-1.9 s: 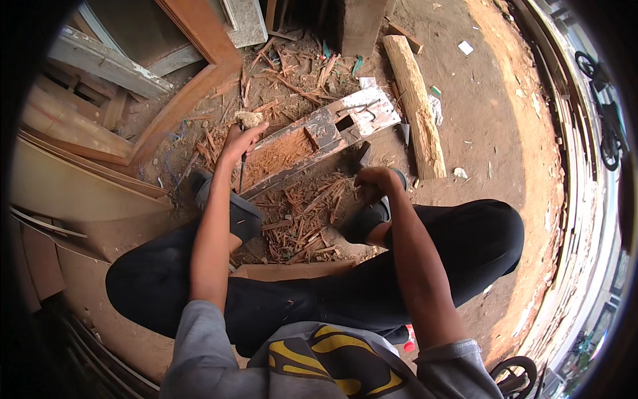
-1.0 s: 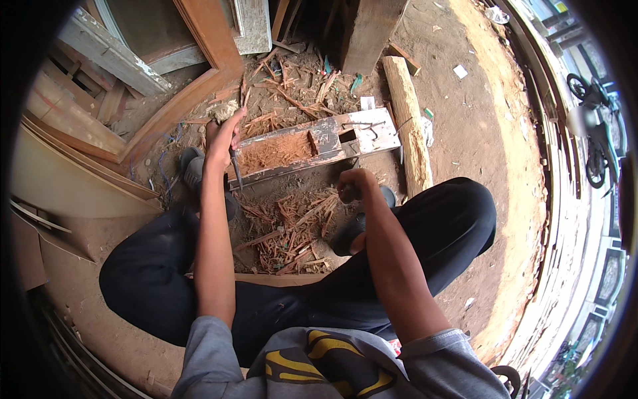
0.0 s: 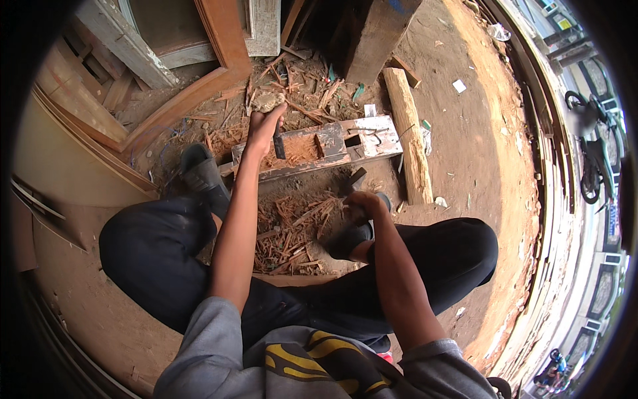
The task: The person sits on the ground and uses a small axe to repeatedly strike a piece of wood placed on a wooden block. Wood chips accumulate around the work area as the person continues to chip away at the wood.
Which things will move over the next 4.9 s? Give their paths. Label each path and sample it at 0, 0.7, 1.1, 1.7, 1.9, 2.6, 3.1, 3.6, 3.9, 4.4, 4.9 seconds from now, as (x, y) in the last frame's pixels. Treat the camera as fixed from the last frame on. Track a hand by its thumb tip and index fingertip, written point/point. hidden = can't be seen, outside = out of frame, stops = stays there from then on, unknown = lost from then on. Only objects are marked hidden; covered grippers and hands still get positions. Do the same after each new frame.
chisel with frayed wooden handle: (271, 122) (304, 110) (304, 111) (309, 109) (303, 108) (307, 118) (303, 109) (302, 115) (306, 114) (304, 109) (312, 107)
left hand: (289, 104)/(288, 113) (315, 96)/(311, 107) (317, 94)/(314, 101) (322, 97)/(316, 102) (317, 94)/(313, 101) (316, 96)/(312, 114) (316, 89)/(310, 103) (310, 97)/(305, 108) (317, 95)/(312, 102) (317, 94)/(313, 99) (324, 95)/(322, 100)

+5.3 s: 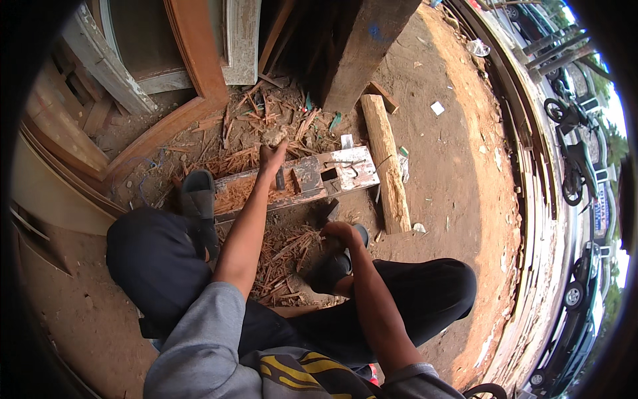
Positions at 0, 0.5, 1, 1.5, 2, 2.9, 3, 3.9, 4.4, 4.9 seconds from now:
chisel with frayed wooden handle: (276, 158) (236, 181) (217, 173) (237, 157) (240, 147) (241, 142) (247, 143) (240, 144) (236, 145) (243, 141)
small axe: (330, 221) (329, 223) (336, 231) (335, 234) (339, 235) (234, 79) (229, 112) (221, 92) (230, 128) (240, 21)
left hand: (283, 136)/(281, 148) (238, 153)/(237, 169) (211, 147)/(217, 160) (243, 135)/(239, 152) (246, 130)/(247, 138) (248, 133)/(250, 139) (251, 134)/(252, 137) (245, 134)/(246, 144) (242, 132)/(243, 142) (247, 134)/(249, 145)
right hand: (326, 236)/(323, 235) (324, 231)/(330, 233) (330, 245)/(332, 247) (327, 243)/(332, 248) (330, 235)/(335, 242) (205, 68)/(219, 74) (220, 114)/(234, 114) (215, 94)/(223, 105) (229, 139)/(239, 144) (206, 10)/(217, 21)

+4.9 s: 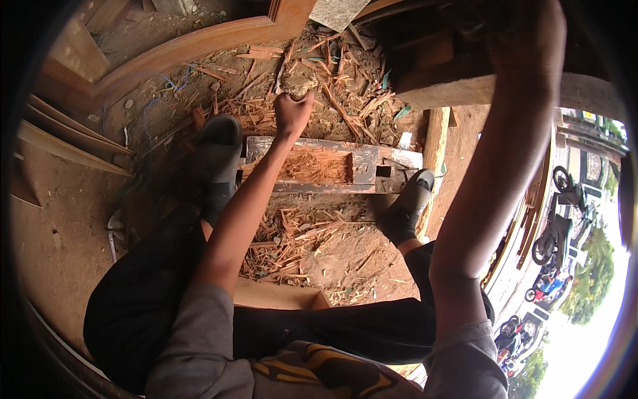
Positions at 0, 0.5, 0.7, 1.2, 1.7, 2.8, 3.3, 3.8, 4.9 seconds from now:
chisel with frayed wooden handle: (296, 99) (280, 101) (287, 100) (287, 103) (276, 110) (274, 107) (295, 101) (291, 106) (291, 111)
small axe: (488, 25) (485, 58) (484, 12) (364, 126) (363, 169) (366, 162) (376, 54) (423, 44) (361, 162)
left hand: (305, 92)/(302, 107) (295, 97)/(294, 110) (301, 95)/(301, 107) (298, 94)/(298, 102) (289, 90)/(288, 99) (288, 90)/(285, 103) (307, 98)/(304, 108) (303, 100)/(300, 112) (304, 120)/(291, 121)
right hand: outside (481, 26)/(460, 33) outside (355, 137)/(352, 145) (350, 172)/(348, 178) (357, 160)/(353, 170) (367, 52)/(370, 56) outside/(412, 11) (348, 169)/(344, 179)

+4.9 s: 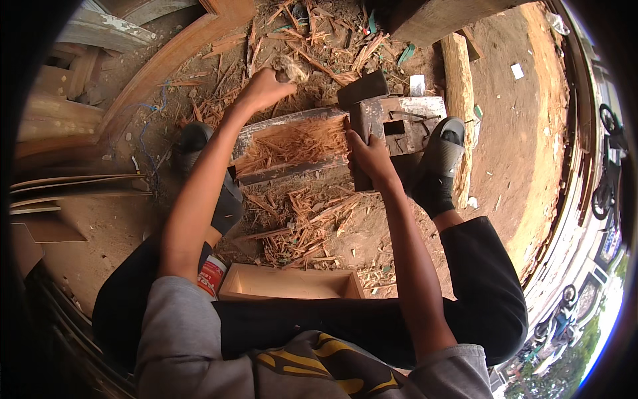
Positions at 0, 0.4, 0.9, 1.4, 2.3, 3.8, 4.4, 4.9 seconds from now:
chisel with frayed wooden handle: (272, 86) (260, 143) (255, 146) (256, 142) (241, 90) (297, 91) (287, 88) (288, 86)
small axe: (361, 122) (362, 119) (364, 124) (365, 122) (368, 135) stops
left hand: (290, 91)/(275, 97) (271, 150)/(271, 143) (272, 153)/(277, 123) (268, 150)/(271, 132) (262, 99)/(247, 88) (329, 74)/(313, 87) (311, 66)/(303, 70) (301, 64)/(296, 64)
right hand: (352, 133)/(354, 146) (345, 127)/(349, 139) (351, 123)/(348, 135) (351, 122)/(344, 132) outside/(209, 392) (247, 393)/(234, 389) (245, 357)/(247, 363) (297, 244)/(286, 240)

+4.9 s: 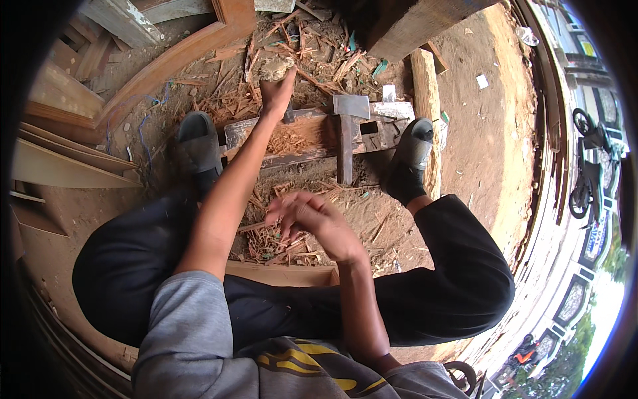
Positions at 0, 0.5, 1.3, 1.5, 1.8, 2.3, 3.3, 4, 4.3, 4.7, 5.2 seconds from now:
chisel with frayed wooden handle: (280, 89) (282, 85) (283, 80) (284, 80) (290, 77) (292, 80) (295, 85) (298, 83) (291, 87) (288, 85) (287, 93)
small axe: (346, 132) (348, 133) (349, 116) (375, 44) outside (340, 11) hidden hidden (303, 69) (352, 157) (342, 171)
left hand: (293, 71)/(288, 71) (297, 70)/(294, 70) (295, 67)/(294, 65) (297, 67)/(298, 70) (301, 67)/(302, 74) (304, 71)/(304, 78) (308, 75)/(305, 73) (306, 76)/(305, 82) (301, 76)/(299, 75) (302, 73)/(302, 75) (299, 67)/(293, 77)
right hand: (288, 206)/(277, 206) (335, 157)/(358, 154) (340, 120)/(339, 124) (360, 58)/(364, 62) outside (311, 12)/(323, 34) unknown

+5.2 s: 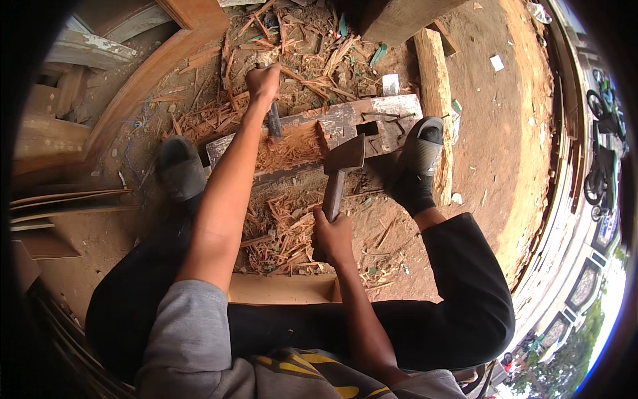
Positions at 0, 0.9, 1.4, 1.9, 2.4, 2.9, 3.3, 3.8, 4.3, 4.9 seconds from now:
chisel with frayed wooden handle: (268, 96) (293, 99) (244, 128) (252, 128) (251, 120) (225, 129) (309, 123) (326, 139) (333, 135) (331, 134)
small axe: (335, 186) (330, 179) (327, 176) (331, 180) (331, 179) (331, 177) (329, 178) (354, 191) (362, 190) (363, 187)
left hand: (278, 64)/(272, 77) (315, 84)/(294, 99) (270, 115)/(260, 125) (249, 102)/(250, 120) (260, 96)/(257, 115) (237, 106)/(233, 125) (332, 122)/(324, 122) (350, 139)/(347, 117) (359, 139)/(352, 119) (357, 139)/(350, 118)
right hand: (316, 204)/(320, 222) (311, 205)/(314, 215) (315, 205)/(320, 210) (321, 206)/(325, 210) (319, 201)/(323, 211) (318, 202)/(322, 211) (316, 202)/(321, 208) (341, 193)/(337, 199) (351, 193)/(346, 200) (355, 188)/(347, 200)

